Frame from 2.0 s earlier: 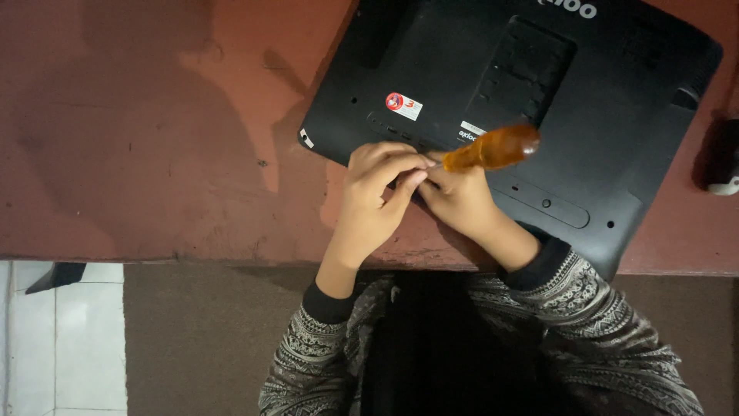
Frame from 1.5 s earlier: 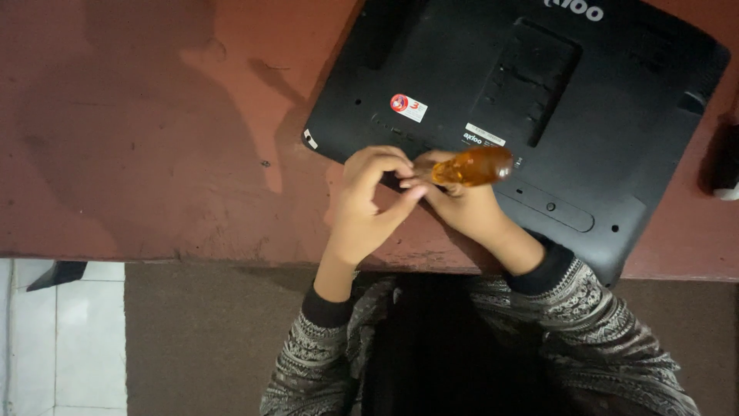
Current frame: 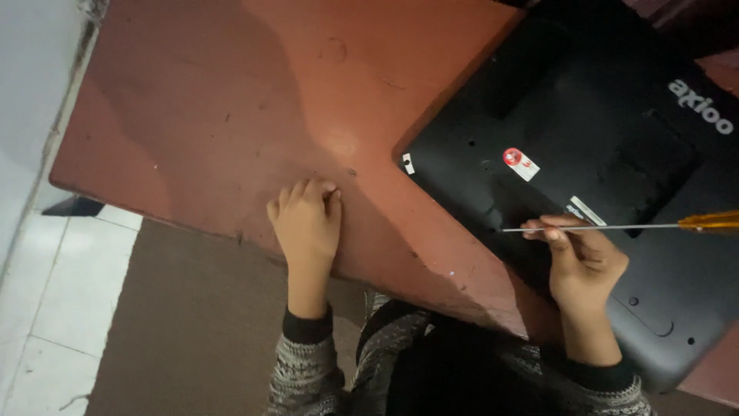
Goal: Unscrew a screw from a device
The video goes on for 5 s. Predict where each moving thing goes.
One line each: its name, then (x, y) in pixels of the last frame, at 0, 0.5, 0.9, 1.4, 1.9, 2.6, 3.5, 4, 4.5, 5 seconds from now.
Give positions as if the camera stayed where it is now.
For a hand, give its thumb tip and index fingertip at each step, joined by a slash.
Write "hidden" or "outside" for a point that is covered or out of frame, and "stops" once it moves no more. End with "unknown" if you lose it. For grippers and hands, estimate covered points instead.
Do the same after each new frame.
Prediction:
black Axioo all-in-one computer: (629, 179) (629, 179) (629, 179) (629, 179) (629, 179) (629, 179) (629, 188) (625, 190) (656, 189) (654, 194)
orange-handled screwdriver: (658, 225) (651, 221) (653, 222) (653, 224) (651, 227) (653, 226) (721, 346) outside outside (545, 283)
small dark screw: (336, 190) (349, 174) (350, 174) (351, 174) (349, 172) (352, 171) hidden hidden hidden hidden
left hand: (333, 193)/(331, 193) (344, 177)/(335, 167) (345, 181)/(349, 182) (343, 179)/(345, 180) (337, 179)/(341, 174) (329, 181)/(331, 175) (482, 161)/(463, 114) (502, 285)/(464, 243) (470, 302)/(441, 241) (443, 291)/(444, 245)
right hand: (550, 225)/(546, 219) (544, 221)/(540, 216) (545, 222)/(540, 219) (543, 223)/(539, 219) (544, 222)/(539, 222) (546, 222)/(538, 219) (665, 308)/(660, 306) outside (630, 273)/(670, 270) (479, 291)/(481, 294)

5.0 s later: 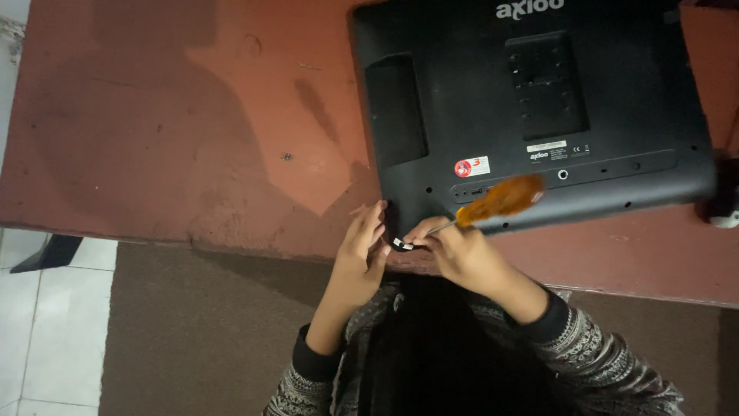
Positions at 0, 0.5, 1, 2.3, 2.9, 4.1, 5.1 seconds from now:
orange-handled screwdriver: (471, 214) (419, 248) (428, 228) (426, 254) (439, 244) (445, 242) (534, 175)
left hand: (388, 245)/(380, 202) (397, 252)/(401, 205) (420, 255)/(455, 212) (427, 246)/(407, 251) (431, 254)/(434, 231) (436, 269)/(409, 239) (266, 174)/(271, 169)
right hand: (417, 236)/(417, 236) (417, 262)/(400, 241) (437, 251)/(415, 242) (457, 232)/(438, 203) (432, 251)/(432, 255) (408, 257)/(404, 251) (434, 186)/(426, 189)

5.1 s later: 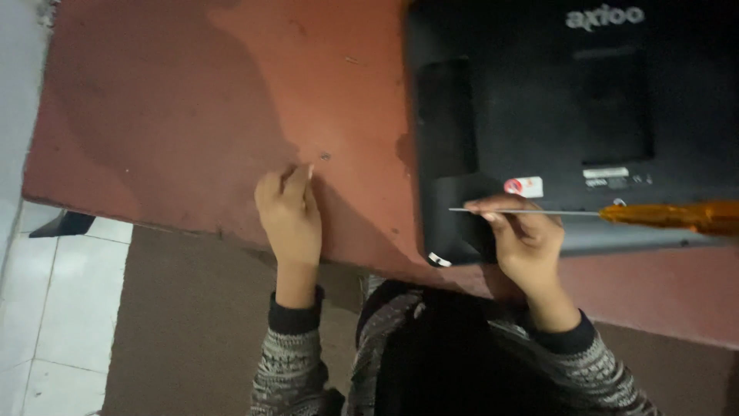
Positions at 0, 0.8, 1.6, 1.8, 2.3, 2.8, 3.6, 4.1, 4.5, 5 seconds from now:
black Axioo all-in-one computer: (608, 129) (608, 129) (611, 131) (609, 138) (626, 167) stops
orange-handled screwdriver: (600, 214) (575, 215) (716, 301) outside outside (541, 192) (463, 190) (467, 214) (483, 241) (525, 186)
small dark screw: (312, 169) (319, 155) hidden hidden hidden hidden hidden hidden hidden hidden
left hand: (302, 177)/(308, 173) (313, 157)/(309, 134) (471, 200)/(469, 171) (476, 220)/(473, 186) (523, 328)/(521, 277) (394, 243)/(400, 233) (512, 208)/(501, 184) (494, 245)/(485, 189) (497, 218)/(473, 230) (453, 212)/(459, 199)
right hand: (484, 210)/(475, 212) (472, 206)/(465, 210) (607, 227)/(611, 226) (657, 219)/(664, 219) (706, 233)/(704, 238) (476, 216)/(469, 220) (463, 233)/(453, 235) (480, 227)/(463, 228) (485, 261)/(465, 211) (473, 218)/(473, 224)

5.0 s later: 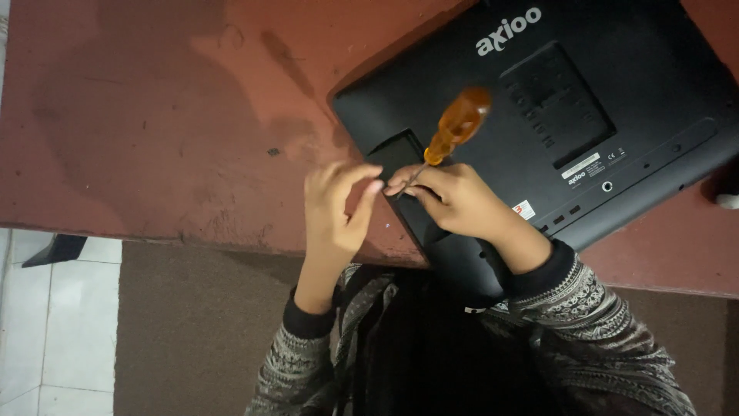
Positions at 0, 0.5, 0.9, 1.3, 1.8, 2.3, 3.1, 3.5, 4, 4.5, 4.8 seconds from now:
black Axioo all-in-one computer: (554, 125) (554, 125) (554, 125) (554, 125) (554, 125) (554, 125) (554, 125) (554, 125) (554, 125) (543, 138) (553, 136)
orange-handled screwdriver: (439, 150) (449, 158) (455, 154) (521, 124) (507, 131) (490, 130) (489, 134) (488, 135) (617, 167) (677, 275) (711, 251)
small dark screw: hidden (395, 197) (396, 198) (330, 179) (249, 155) (258, 149) (259, 149) (258, 149) hidden hidden hidden
left hand: (380, 184)/(381, 170) (393, 207)/(394, 196) (392, 201)/(394, 197) (389, 190)/(385, 185) (241, 153)/(241, 154) (255, 153)/(252, 147) (253, 152)/(253, 140) (251, 152)/(255, 142) (313, 144)/(333, 133) (442, 79)/(426, 41) (434, 131)/(405, 86)
right hand: (396, 187)/(397, 193) (403, 190)/(395, 183) (401, 191)/(392, 180) (431, 156)/(430, 153) (428, 148)/(425, 146) (425, 145)/(423, 144) (423, 151)/(422, 149) (422, 152)/(421, 150) (561, 142)/(567, 148) (633, 200)/(617, 198) (647, 183)/(632, 184)

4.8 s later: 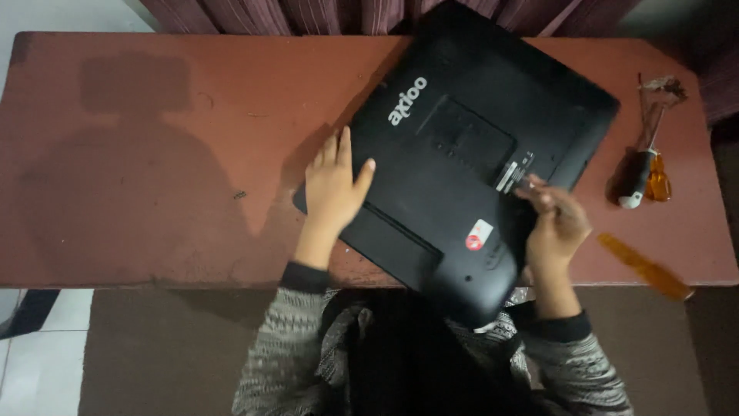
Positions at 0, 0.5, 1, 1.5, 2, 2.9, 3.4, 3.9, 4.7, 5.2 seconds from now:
black Axioo all-in-one computer: (468, 159) (482, 147) stops
orange-handled screwdriver: (598, 237) (602, 169) (368, 220) (364, 237) (346, 239) (338, 248) (348, 241) (336, 239) (353, 198) (374, 199)
left hand: (372, 164)/(345, 131) (274, 226)/(296, 192) (245, 240)/(272, 207) (327, 222)/(349, 204) (346, 251)/(344, 212) (324, 235)/(334, 240) (335, 236)/(326, 243) (349, 263)/(320, 228) (330, 254)/(323, 238) (332, 253)/(321, 237)
right hand: (542, 189)/(535, 191) (543, 153)/(543, 159) (343, 233)/(340, 242) (370, 237)/(364, 241) (343, 251)/(353, 249) (339, 268)/(331, 250) (357, 262)/(349, 247) (328, 257)/(340, 250) (330, 231)/(322, 227) (333, 232)/(320, 227)

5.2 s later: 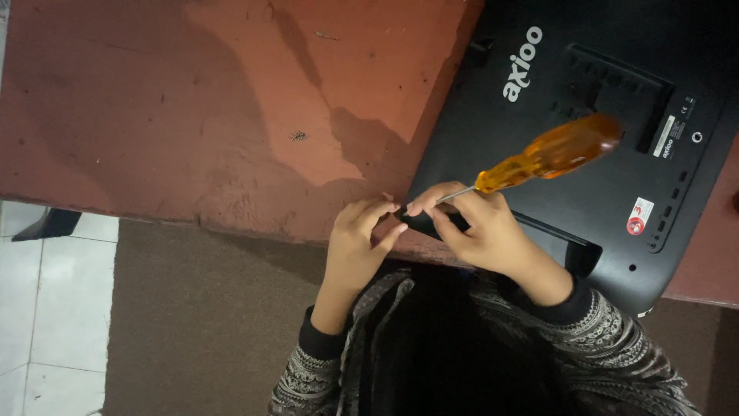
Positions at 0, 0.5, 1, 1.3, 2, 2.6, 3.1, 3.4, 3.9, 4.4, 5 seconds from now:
orange-handled screwdriver: (494, 179) (452, 201) (462, 216) (463, 200) (496, 187) (555, 183) (566, 145) (560, 141) (559, 140) (577, 144) outside
small dark screw: hidden hidden hidden (405, 221) (403, 220) (379, 214) (283, 146) (292, 139) hidden hidden hidden
left hand: (406, 226)/(396, 205) (407, 225)/(397, 208) (404, 224)/(396, 208) (406, 222)/(397, 209) (407, 227)/(401, 213) (379, 214)/(374, 213) (274, 150)/(272, 156) (266, 142)/(270, 131) (270, 142)/(281, 134) (288, 179)/(296, 147) (495, 133)/(473, 72)
right hand: (427, 209)/(418, 204) (418, 217)/(410, 210) (414, 223)/(405, 217) (416, 222)/(406, 211) (433, 216)/(427, 216) (467, 188)/(466, 188) (496, 152)/(502, 149) (495, 151)/(498, 147) (493, 151)/(495, 149) (525, 146)/(541, 142) outside

